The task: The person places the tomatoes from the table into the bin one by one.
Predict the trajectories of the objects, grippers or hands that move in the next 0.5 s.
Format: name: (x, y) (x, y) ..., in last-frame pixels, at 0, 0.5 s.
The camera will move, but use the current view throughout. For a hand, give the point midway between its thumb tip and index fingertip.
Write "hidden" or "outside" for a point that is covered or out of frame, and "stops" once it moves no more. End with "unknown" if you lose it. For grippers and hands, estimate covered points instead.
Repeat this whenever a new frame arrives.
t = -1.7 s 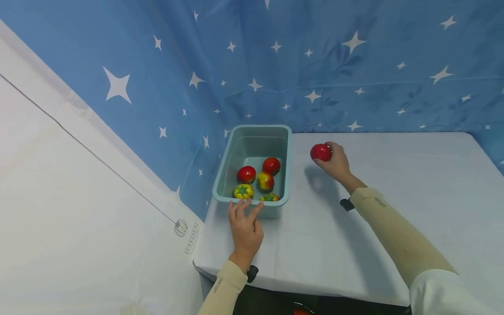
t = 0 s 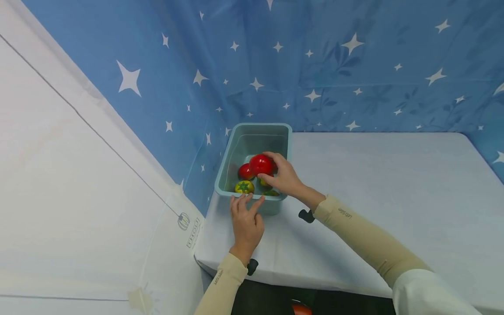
red tomato: (261, 165) (257, 185)

